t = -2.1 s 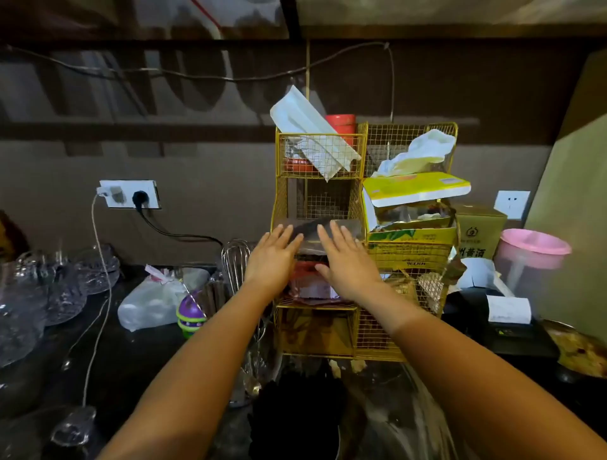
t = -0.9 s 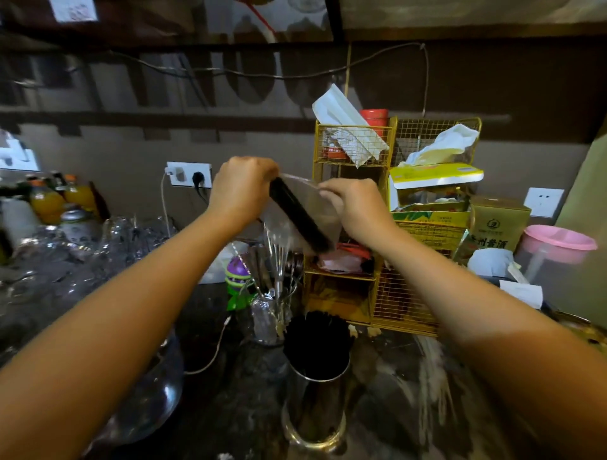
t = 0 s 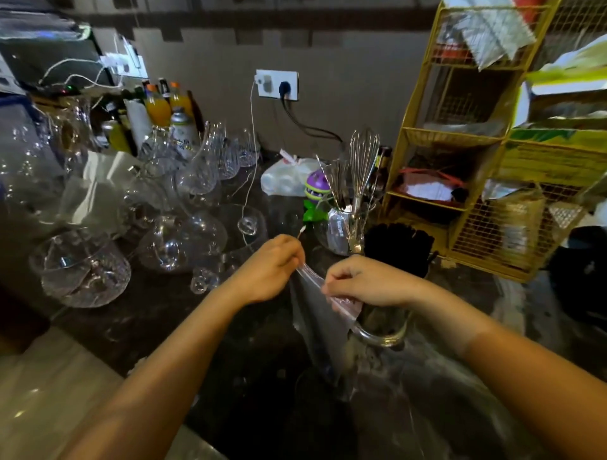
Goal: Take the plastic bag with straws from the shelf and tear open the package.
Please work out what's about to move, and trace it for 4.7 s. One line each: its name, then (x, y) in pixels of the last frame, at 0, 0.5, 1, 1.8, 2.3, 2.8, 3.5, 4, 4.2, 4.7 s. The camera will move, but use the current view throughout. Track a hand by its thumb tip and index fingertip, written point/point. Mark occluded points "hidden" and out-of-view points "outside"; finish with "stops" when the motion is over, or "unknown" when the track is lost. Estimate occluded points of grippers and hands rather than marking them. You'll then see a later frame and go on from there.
clear plastic zip bag: (324, 327) (327, 315) (327, 318) (342, 304) (337, 298) (331, 266) (328, 244) (342, 240) (355, 211) (408, 180)
bunch of black straws: (313, 332) (322, 324) (323, 331) (335, 316) (331, 310) (330, 259) (340, 245) (351, 235) (351, 201) (406, 175)
left hand: (295, 259)/(300, 264) (308, 249)/(303, 256) (338, 267)/(339, 297) (342, 256)/(342, 279) (336, 256)/(337, 279) (291, 243)/(289, 262) (321, 215)/(316, 221) (360, 229)/(350, 236) (328, 174)/(311, 149) (406, 185)/(406, 187)
right hand: (317, 287)/(326, 301) (325, 284)/(342, 299) (314, 289)/(331, 303) (331, 256)/(334, 280) (336, 255)/(339, 279) (364, 253)/(380, 256) (381, 213)/(335, 239) (362, 234)/(339, 222) (375, 223)/(347, 203) (418, 208)/(405, 184)

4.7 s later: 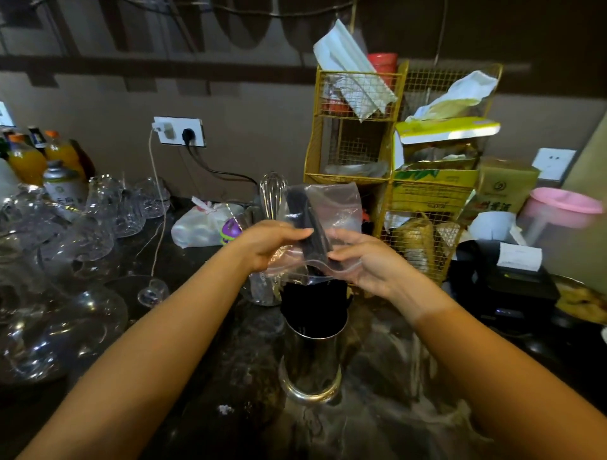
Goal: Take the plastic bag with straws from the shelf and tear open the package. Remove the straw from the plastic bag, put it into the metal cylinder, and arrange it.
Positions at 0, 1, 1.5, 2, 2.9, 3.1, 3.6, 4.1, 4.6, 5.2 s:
clear plastic zip bag: (313, 230) (328, 224) (340, 217) (333, 185) (191, 304) (198, 366) (217, 425) (220, 426) (219, 413) (219, 413)
bunch of black straws: (309, 228) (315, 242) (320, 280) hidden hidden hidden hidden hidden hidden hidden
left hand: (312, 235)/(314, 236) (313, 256)/(318, 230) (322, 230)/(327, 219) (304, 196)/(312, 192) (163, 328)/(163, 339) (171, 389)/(166, 396) (192, 447)/(176, 406) (194, 455)/(201, 415) (244, 347)/(240, 316) (303, 277)/(302, 264)
right hand: (326, 258)/(311, 234) (333, 260)/(327, 247) (343, 248)/(341, 238) (344, 216)/(342, 210) (218, 323)/(217, 325) (219, 379)/(231, 353) (245, 432)/(244, 389) (246, 440)/(245, 402) (250, 370)/(249, 321) (337, 278)/(333, 254)

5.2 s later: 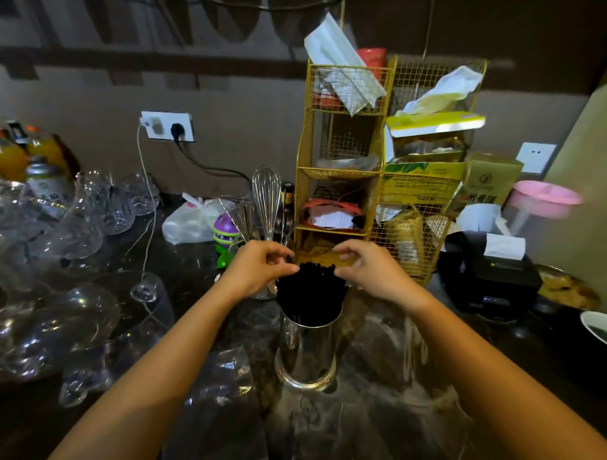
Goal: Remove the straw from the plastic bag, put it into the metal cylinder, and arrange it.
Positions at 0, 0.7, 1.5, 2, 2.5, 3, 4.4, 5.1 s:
pair of black straws: hidden (324, 257) (294, 206) (277, 205) (321, 205) (325, 234) hidden hidden
left hand: (298, 268)/(296, 255) (326, 257)/(323, 261) (266, 161)/(264, 172) (238, 183)/(230, 185) (287, 241)/(290, 223) (328, 265)/(321, 267) (350, 304)/(328, 287) (337, 286)/(333, 281)
right hand: (331, 269)/(327, 245) (318, 239)/(320, 234) (323, 250)/(313, 231) (332, 234)/(328, 223) (355, 163)/(349, 154) (317, 200)/(319, 195) (340, 295)/(340, 279) (331, 296)/(329, 291)

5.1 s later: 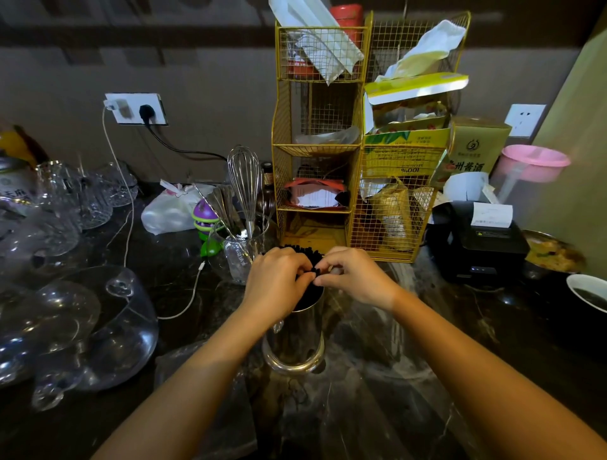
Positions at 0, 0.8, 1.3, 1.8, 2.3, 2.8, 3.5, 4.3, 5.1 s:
pair of black straws: hidden (331, 201) (323, 166) (273, 189) (296, 206) hidden hidden hidden hidden
left hand: (315, 268)/(312, 263) (319, 219)/(318, 198) (278, 196)/(267, 180) (259, 160)/(271, 156) (309, 202)/(321, 202) (325, 268)/(316, 266) (307, 286)/(299, 272) (257, 267)/(257, 261) (255, 241)/(258, 244)
right hand: (311, 279)/(309, 273) (338, 161)/(338, 159) (391, 152)/(394, 150) (320, 228)/(316, 228) (300, 179)/(292, 127) (312, 245)/(309, 228) (310, 278)/(307, 265) (260, 258)/(251, 251) (260, 243)/(256, 242)

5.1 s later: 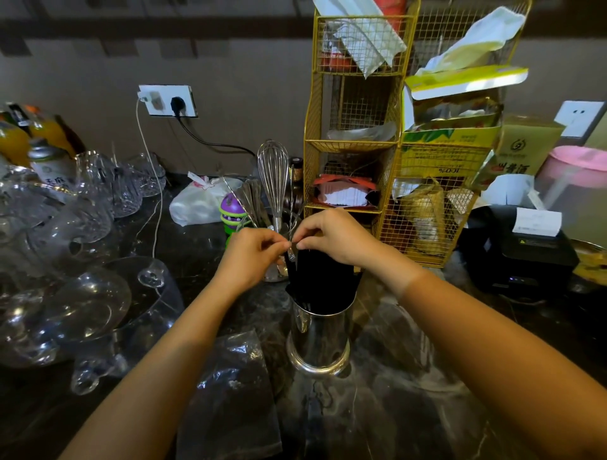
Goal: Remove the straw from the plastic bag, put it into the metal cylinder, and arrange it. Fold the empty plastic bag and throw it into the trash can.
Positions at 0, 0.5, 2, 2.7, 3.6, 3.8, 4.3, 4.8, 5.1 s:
clear plastic zip bag: (230, 398) (230, 398) (230, 398) (230, 398) (230, 398) (230, 398) (230, 398) (230, 398) (204, 424)
pair of black straws: (290, 266) (307, 228) (322, 152) (327, 219) hidden hidden hidden hidden hidden
left hand: (288, 240)/(290, 243) (312, 189)/(317, 183) (297, 126)/(310, 123) (341, 226)/(346, 238) (333, 270)/(333, 237) (328, 257)/(325, 215) (218, 332)/(207, 283) outside/(182, 417) (191, 455)/(205, 419)
right hand: (293, 242)/(289, 240) (309, 190)/(308, 181) (394, 182)/(407, 167) (337, 193)/(330, 149) (316, 290)/(326, 247) (314, 275)/(326, 227) (226, 344)/(228, 271) (281, 429)/(254, 388) (272, 432)/(260, 408)

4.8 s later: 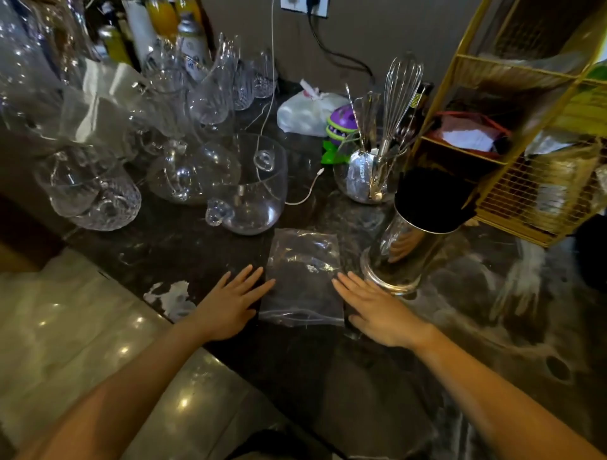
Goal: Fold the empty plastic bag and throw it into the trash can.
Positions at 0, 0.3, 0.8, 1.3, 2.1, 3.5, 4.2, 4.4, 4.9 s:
clear plastic zip bag: (303, 277) (305, 275) (307, 273) (300, 273) (303, 271) (296, 281) (304, 291) (341, 304) outside
left hand: (255, 309)/(271, 273) (272, 301)/(285, 283) (276, 263)/(283, 266) (270, 253)/(268, 270) (295, 274)/(296, 260) (281, 271)/(279, 256) (290, 284)/(293, 279) (324, 298)/(323, 291) outside
right hand: (345, 312)/(331, 274) (336, 312)/(328, 293) (338, 268)/(336, 280) (324, 256)/(327, 264) (307, 278)/(308, 264) (315, 276)/(326, 260) (323, 291)/(329, 289) (362, 310)/(370, 308) outside

